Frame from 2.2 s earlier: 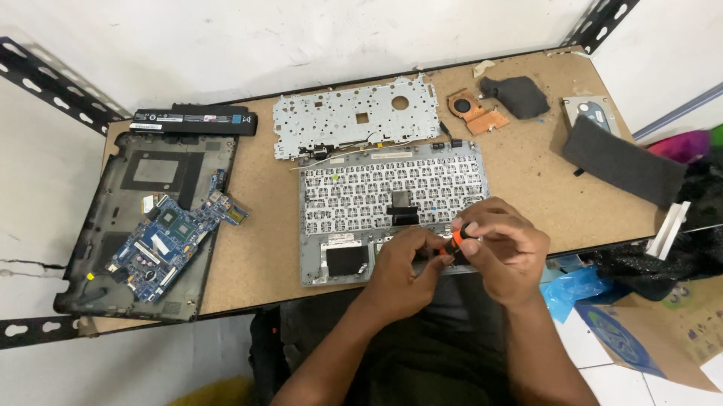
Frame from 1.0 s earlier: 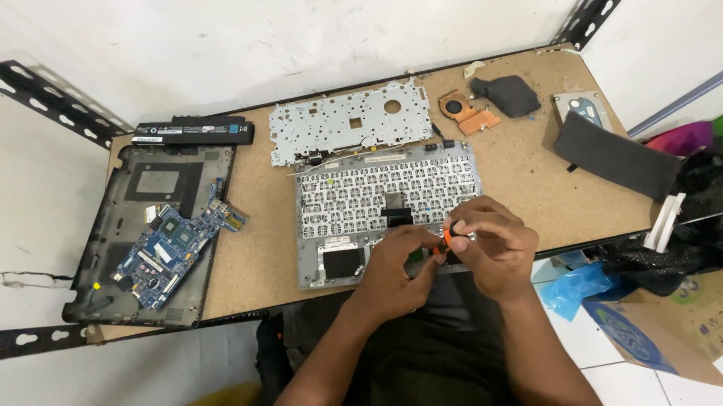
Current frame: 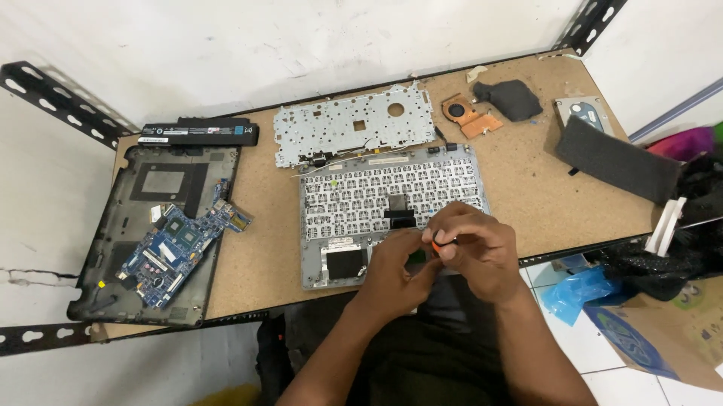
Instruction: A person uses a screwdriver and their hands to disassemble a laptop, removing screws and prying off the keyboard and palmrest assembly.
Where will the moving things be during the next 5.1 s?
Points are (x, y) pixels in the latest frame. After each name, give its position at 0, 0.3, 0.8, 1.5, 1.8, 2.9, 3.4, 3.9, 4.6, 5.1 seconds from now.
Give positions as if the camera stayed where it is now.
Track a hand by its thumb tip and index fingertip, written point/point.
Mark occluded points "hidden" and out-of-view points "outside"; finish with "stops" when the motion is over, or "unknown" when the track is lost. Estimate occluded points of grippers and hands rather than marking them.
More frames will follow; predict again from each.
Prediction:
orange and black screwdriver: (438, 246) (440, 243) (445, 254) (457, 254) (456, 248) (465, 165) (490, 131) (476, 112) (477, 127) (476, 123)
left hand: (449, 259)/(440, 259) (448, 259)/(439, 257) (445, 266)/(436, 259) (333, 257)/(330, 231) (226, 241)/(208, 215) (364, 225)/(353, 173) (332, 160)/(328, 163) (311, 154)/(314, 164) (323, 177)/(307, 142) (315, 176)/(306, 149)
right hand: (436, 247)/(436, 242) (442, 246)/(441, 240) (456, 256)/(454, 246) (465, 259)/(478, 249) (467, 249)/(483, 238) (477, 132)/(493, 106) (477, 100)/(468, 76) (466, 107)/(454, 91) (459, 123)/(447, 104) (463, 125)/(449, 100)

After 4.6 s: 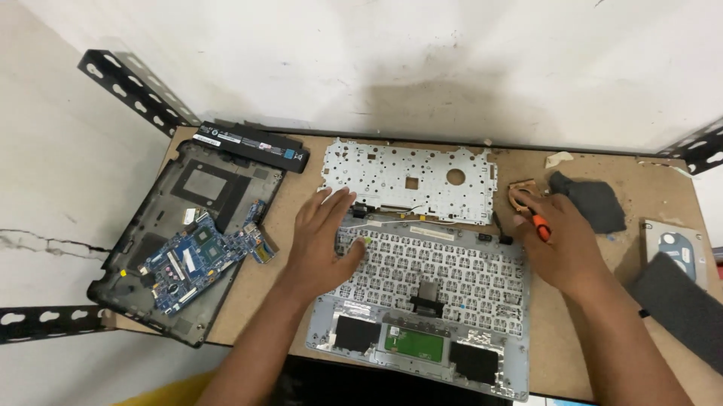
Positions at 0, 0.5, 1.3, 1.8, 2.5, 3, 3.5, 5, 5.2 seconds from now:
orange and black screwdriver: (541, 228) (539, 228) (542, 225) (553, 236) (564, 238) (570, 251) stops
silver laptop keyboard and palmrest assembly: (425, 295) (425, 295) (425, 295) (428, 297) (448, 253) (461, 178) (446, 174) stops
left hand: (358, 236)/(352, 195) (350, 235)/(349, 205) (404, 382)/(430, 331) (416, 374)/(422, 360) (444, 275)/(443, 270) (462, 136)/(465, 138) (452, 129)/(453, 103) (426, 115)/(411, 96) (424, 113)/(412, 99)
right hand: (522, 218)/(515, 189) (525, 221)/(517, 188) (528, 217)/(526, 193) (531, 212)/(527, 191) (567, 198)/(568, 179) (675, 164)/(695, 146) (480, 167)/(499, 101) (496, 122)/(494, 103) (496, 125)/(493, 103)

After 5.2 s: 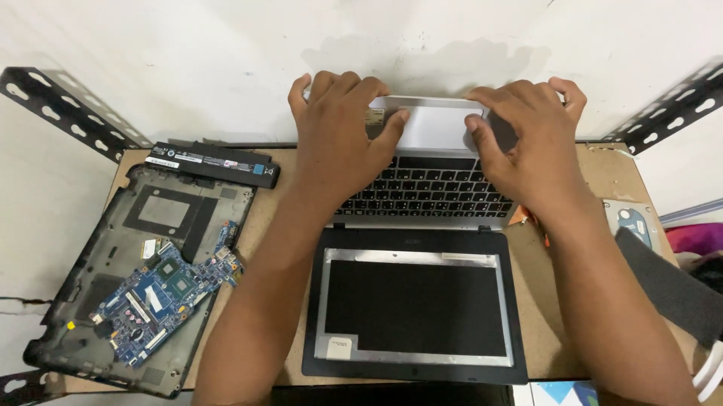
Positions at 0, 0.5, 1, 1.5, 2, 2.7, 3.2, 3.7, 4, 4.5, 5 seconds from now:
left hand: (402, 113)/(387, 101) (403, 114)/(386, 101) (404, 118)/(387, 102) (406, 118)/(390, 105) (402, 118)/(396, 102) (411, 113)/(396, 103) (412, 110)/(398, 101) (414, 113)/(395, 102) (415, 117)/(397, 107) (414, 120)/(395, 107) (421, 128)/(398, 111)

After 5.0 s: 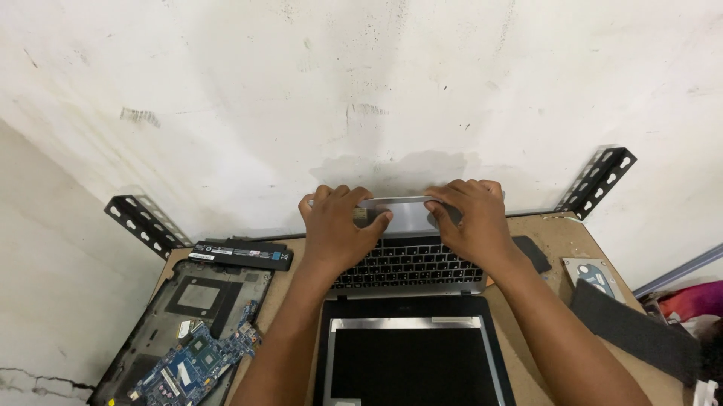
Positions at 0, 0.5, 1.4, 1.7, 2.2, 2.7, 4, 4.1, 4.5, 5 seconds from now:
silver laptop keyboard and palmrest assembly: (407, 246) (407, 247) (409, 246) (409, 246) (407, 248) (412, 249) (417, 352) stops
left hand: (388, 213)/(373, 203) (387, 210)/(373, 202) (386, 205)/(375, 203) (385, 206)/(375, 204) (383, 211)/(374, 209) (385, 207)/(378, 203) (388, 290)/(386, 288) stops
right hand: (427, 204)/(424, 194) (428, 204)/(423, 193) (425, 207)/(424, 195) (425, 209)/(423, 194) (427, 214)/(424, 197) (441, 201)/(430, 193) (420, 285)/(411, 279) (420, 285)/(411, 279) (418, 285)/(412, 280) (416, 289)/(415, 288)

